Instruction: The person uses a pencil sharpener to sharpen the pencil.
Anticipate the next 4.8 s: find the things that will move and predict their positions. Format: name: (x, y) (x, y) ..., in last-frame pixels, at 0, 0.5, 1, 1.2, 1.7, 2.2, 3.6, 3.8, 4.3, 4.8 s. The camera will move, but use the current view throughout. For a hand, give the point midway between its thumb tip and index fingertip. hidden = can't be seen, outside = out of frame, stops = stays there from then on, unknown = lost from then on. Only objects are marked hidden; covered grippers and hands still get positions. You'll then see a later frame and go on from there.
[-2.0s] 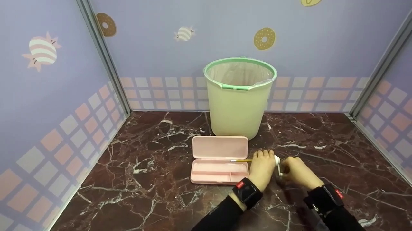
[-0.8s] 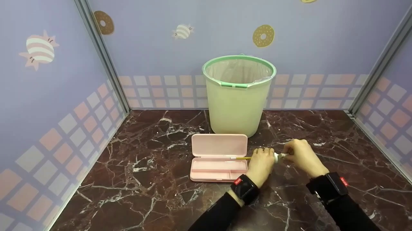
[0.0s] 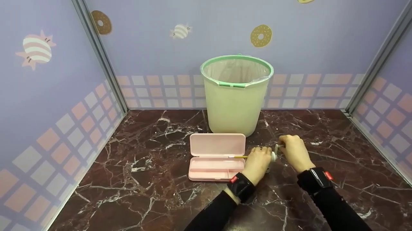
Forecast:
right hand: (277, 144) (274, 143) (271, 148) (271, 152) (273, 160) (274, 170) (280, 155) (279, 153) (277, 146) (271, 154)

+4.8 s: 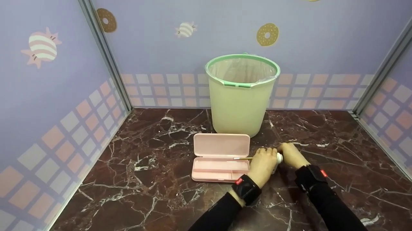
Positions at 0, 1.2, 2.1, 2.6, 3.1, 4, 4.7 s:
right hand: (276, 155) (285, 171) (286, 156) (282, 144) (278, 149) (277, 165) (285, 170)

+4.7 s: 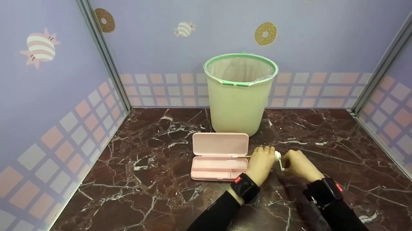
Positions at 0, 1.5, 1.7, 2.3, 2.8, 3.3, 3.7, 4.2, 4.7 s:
right hand: (284, 169) (283, 149) (282, 146) (279, 142) (275, 144) (276, 151) (275, 160) (279, 169) (284, 162)

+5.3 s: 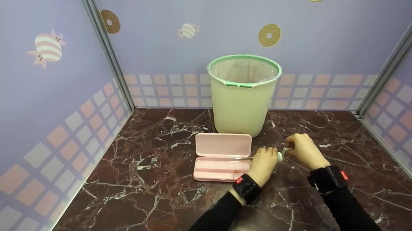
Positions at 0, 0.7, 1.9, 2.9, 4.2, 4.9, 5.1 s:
right hand: (285, 149) (276, 148) (279, 168) (287, 165) (281, 144) (277, 146) (278, 150)

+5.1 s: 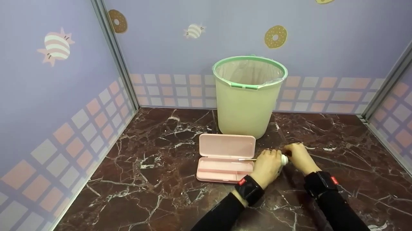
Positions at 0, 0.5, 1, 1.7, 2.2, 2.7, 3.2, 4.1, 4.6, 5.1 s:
left hand: (276, 156) (276, 155) (277, 156) (275, 156) (275, 156) (275, 158) (275, 157) (277, 156) (275, 158) (267, 156)
right hand: (282, 153) (283, 160) (284, 168) (292, 172) (291, 164) (288, 151) (284, 145) (284, 163) stops

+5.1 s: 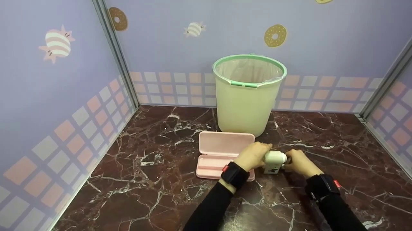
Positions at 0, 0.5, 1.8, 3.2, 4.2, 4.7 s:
yellow pencil: (254, 157) (258, 157) (250, 157) (226, 148) (220, 162) (220, 163)
left hand: (266, 154) (255, 154) (247, 154) (225, 148) (215, 160) (214, 160)
right hand: (280, 163) (270, 154) (263, 157) stops

